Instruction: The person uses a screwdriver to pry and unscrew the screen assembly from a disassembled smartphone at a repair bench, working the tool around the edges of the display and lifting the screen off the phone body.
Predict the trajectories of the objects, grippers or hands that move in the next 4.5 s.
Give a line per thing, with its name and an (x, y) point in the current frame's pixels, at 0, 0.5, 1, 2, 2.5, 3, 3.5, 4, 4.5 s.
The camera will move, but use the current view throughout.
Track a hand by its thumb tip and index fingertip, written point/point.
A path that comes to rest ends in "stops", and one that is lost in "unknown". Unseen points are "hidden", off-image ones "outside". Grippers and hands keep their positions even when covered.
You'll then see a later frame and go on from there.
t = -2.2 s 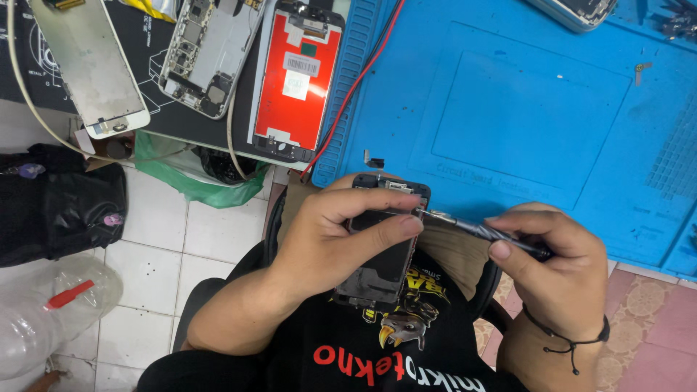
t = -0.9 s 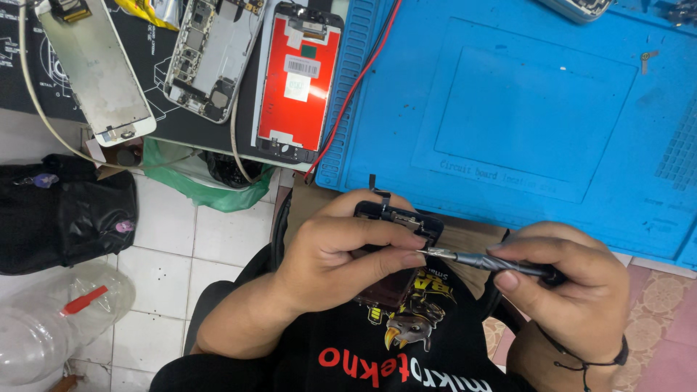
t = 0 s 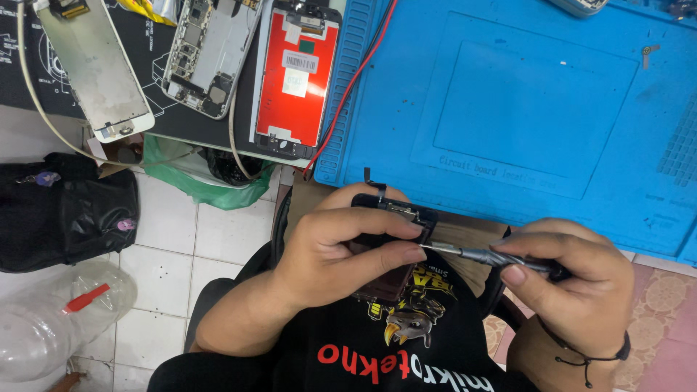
black phone screen assembly with metal backplate: (387, 250) (373, 242) (371, 243) (379, 248) (375, 250) (371, 250) (359, 246) (330, 230) (346, 232)
silver precision screwdriver: (493, 258) (515, 255) (493, 266) (490, 266) (484, 265) (480, 263) (469, 257) (453, 158) (481, 194)
left hand: (410, 259)/(410, 233) (388, 222)/(372, 180) (387, 221)/(369, 185) (401, 230)/(388, 206) (398, 231)/(387, 214) (398, 229)/(385, 214) (376, 220)/(366, 212) (353, 210)/(343, 201) (368, 205)/(368, 187)
right hand: (504, 271)/(511, 244) (523, 268)/(534, 239) (503, 284)/(509, 254) (492, 285)/(506, 252) (487, 284)/(495, 257) (484, 280)/(496, 259) (476, 269)/(486, 244) (460, 168)/(468, 155) (481, 206)/(492, 188)

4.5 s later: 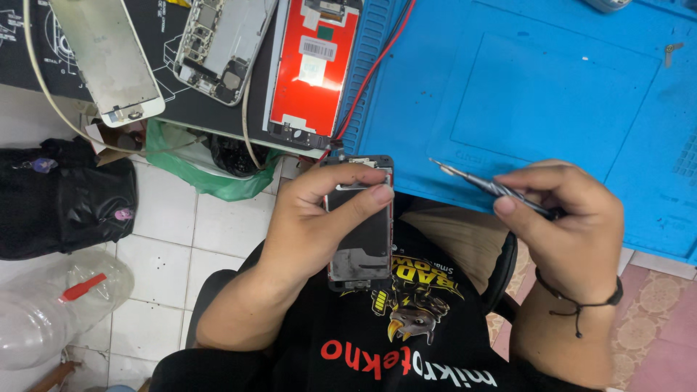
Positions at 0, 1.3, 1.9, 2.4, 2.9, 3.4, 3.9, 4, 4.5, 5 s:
black phone screen assembly with metal backplate: (360, 224) (379, 239) (380, 242) (380, 245) (376, 244) (356, 224) (358, 234) (358, 232) (353, 224) (354, 224)
silver precision screwdriver: (495, 189) (479, 229) (481, 233) (481, 237) (480, 238) (483, 253) (475, 257) (475, 257) (474, 262) (471, 267)
left hand: (383, 197)/(383, 179) (403, 227)/(405, 205) (401, 231)/(404, 211) (402, 238)/(405, 215) (401, 246)/(401, 215) (373, 207)/(351, 161) (375, 215)/(358, 177) (376, 217)/(358, 173) (369, 204)/(348, 169) (370, 202)/(351, 169)
right hand: (496, 201)/(508, 184) (478, 245)/(490, 216) (481, 250)/(495, 221) (480, 253)/(491, 225) (483, 254)/(493, 228) (494, 268)/(501, 239) (480, 274)/(491, 244) (482, 276)/(491, 244) (486, 280)/(495, 248) (478, 287)/(484, 252)

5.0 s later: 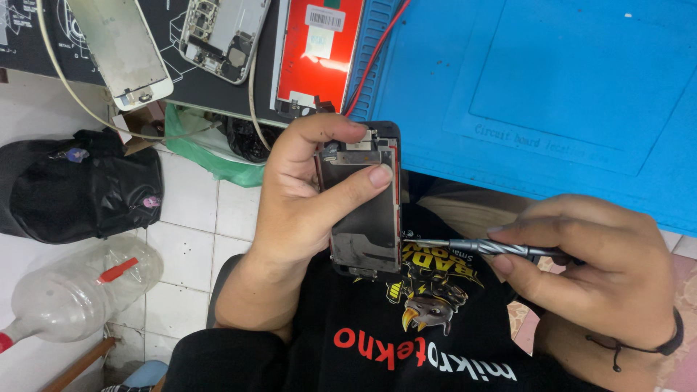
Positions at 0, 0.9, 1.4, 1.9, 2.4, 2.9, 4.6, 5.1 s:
black phone screen assembly with metal backplate: (363, 200) (375, 204) (378, 205) (379, 209) (364, 192) (387, 160) hidden hidden
silver precision screwdriver: (490, 247) (487, 248) (493, 250) (492, 252) (486, 262) (419, 242) hidden hidden
left hand: (380, 177)/(358, 141) (396, 187)/(377, 151) (400, 187)/(385, 150) (401, 191)/(386, 160) (383, 169)/(356, 128) (397, 182)/(382, 116) unknown
right hand: (498, 268)/(505, 231) (500, 268)/(508, 245) (494, 271)/(511, 237) (492, 272)/(504, 245) (489, 276)/(490, 254) (434, 254)/(426, 237) (622, 63)/(660, 26) (625, 121)/(646, 95)

